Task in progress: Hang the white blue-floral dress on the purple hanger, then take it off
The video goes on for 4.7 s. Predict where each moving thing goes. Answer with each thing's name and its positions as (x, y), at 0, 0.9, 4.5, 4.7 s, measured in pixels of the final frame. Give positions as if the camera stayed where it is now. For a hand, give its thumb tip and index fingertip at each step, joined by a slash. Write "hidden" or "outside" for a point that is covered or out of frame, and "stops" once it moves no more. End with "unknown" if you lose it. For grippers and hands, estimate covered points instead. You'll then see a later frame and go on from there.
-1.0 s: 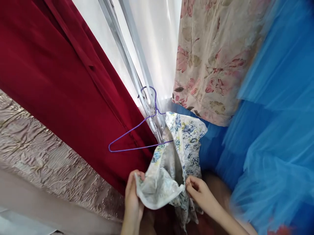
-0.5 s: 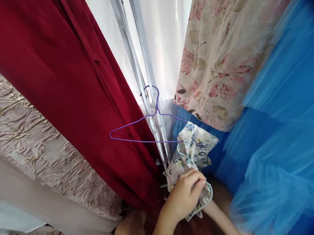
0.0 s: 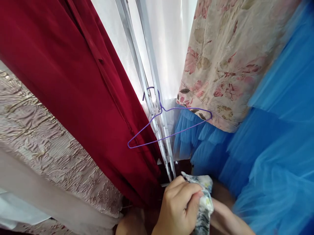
white blue-floral dress: (202, 199) (163, 193) (143, 180) (147, 176)
left hand: (197, 193)/(204, 194) (123, 195)/(131, 197) unknown
right hand: (199, 194)/(183, 198) (180, 144)/(178, 148) (165, 204)/(171, 217) (167, 205)/(172, 219)

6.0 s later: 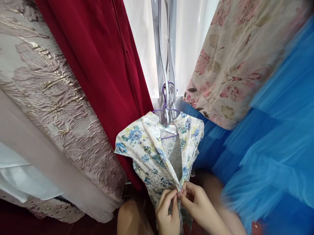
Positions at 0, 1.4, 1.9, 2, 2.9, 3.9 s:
white blue-floral dress: (158, 159) (163, 157) (170, 156) (171, 157) (172, 165) (182, 178)
left hand: (175, 197)/(180, 192) (169, 188)/(172, 187) (172, 123)/(173, 125) (168, 119)/(169, 122) (143, 152)/(145, 158) (149, 197)/(158, 190)
right hand: (177, 193)/(181, 199) (171, 123)/(170, 128) (174, 124)/(175, 130) (169, 129)/(172, 134) unknown

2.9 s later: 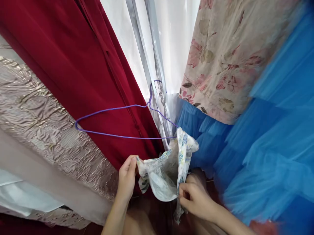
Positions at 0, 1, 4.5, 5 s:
white blue-floral dress: (169, 170) (181, 183) hidden hidden
purple wire hanger: (142, 121) (142, 121) hidden (169, 117)
left hand: (137, 158)/(140, 164) (149, 205)/(158, 196) unknown

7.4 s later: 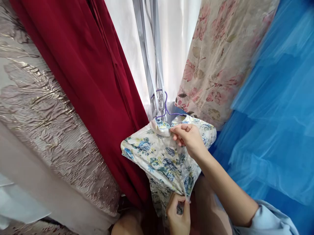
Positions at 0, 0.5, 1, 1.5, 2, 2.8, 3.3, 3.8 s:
white blue-floral dress: (169, 160) (175, 159) (164, 150) (173, 160) (194, 173) (192, 192) (202, 202) (171, 184)
left hand: (185, 199)/(187, 206) (170, 134)/(172, 126) (123, 116)/(125, 116) (146, 155)/(146, 156) (183, 178)/(187, 184) (180, 209)/(179, 190) (186, 208)/(189, 201) (125, 217)/(123, 223)
right hand: (170, 129)/(172, 135) (176, 132)/(176, 137) (176, 168)/(179, 171) (182, 195)/(185, 198) (190, 198)/(187, 192) (183, 173)/(186, 181) (197, 183)/(191, 191) (179, 136)/(177, 141)

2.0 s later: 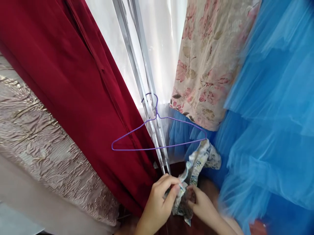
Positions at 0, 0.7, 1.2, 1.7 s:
white blue-floral dress: (191, 176) (187, 200) (197, 210) (166, 191)
left hand: (178, 184)/(182, 190) (175, 217)/(176, 196) (183, 215)/(188, 206) (118, 229)/(117, 234)
right hand: (189, 202)/(186, 196) (175, 180)/(179, 188) (186, 194)/(182, 201) (173, 139)/(173, 144)

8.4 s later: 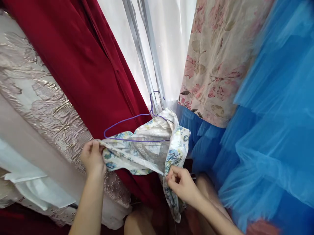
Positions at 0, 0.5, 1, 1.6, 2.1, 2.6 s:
white blue-floral dress: (157, 153) (171, 194) (209, 202) (191, 165) (165, 159) (162, 161)
purple wire hanger: (147, 125) (147, 125) (147, 125) (157, 129) (158, 121) (157, 121)
left hand: (98, 139)/(101, 143) (162, 174)/(167, 175) (184, 214)/(187, 204) (175, 196)/(183, 176) (107, 153)/(114, 151) (128, 129)/(126, 127)
right hand: (168, 179)/(171, 183) (174, 220)/(170, 192) (200, 162)/(199, 163) (187, 114)/(189, 118) (182, 121)/(182, 125) unknown

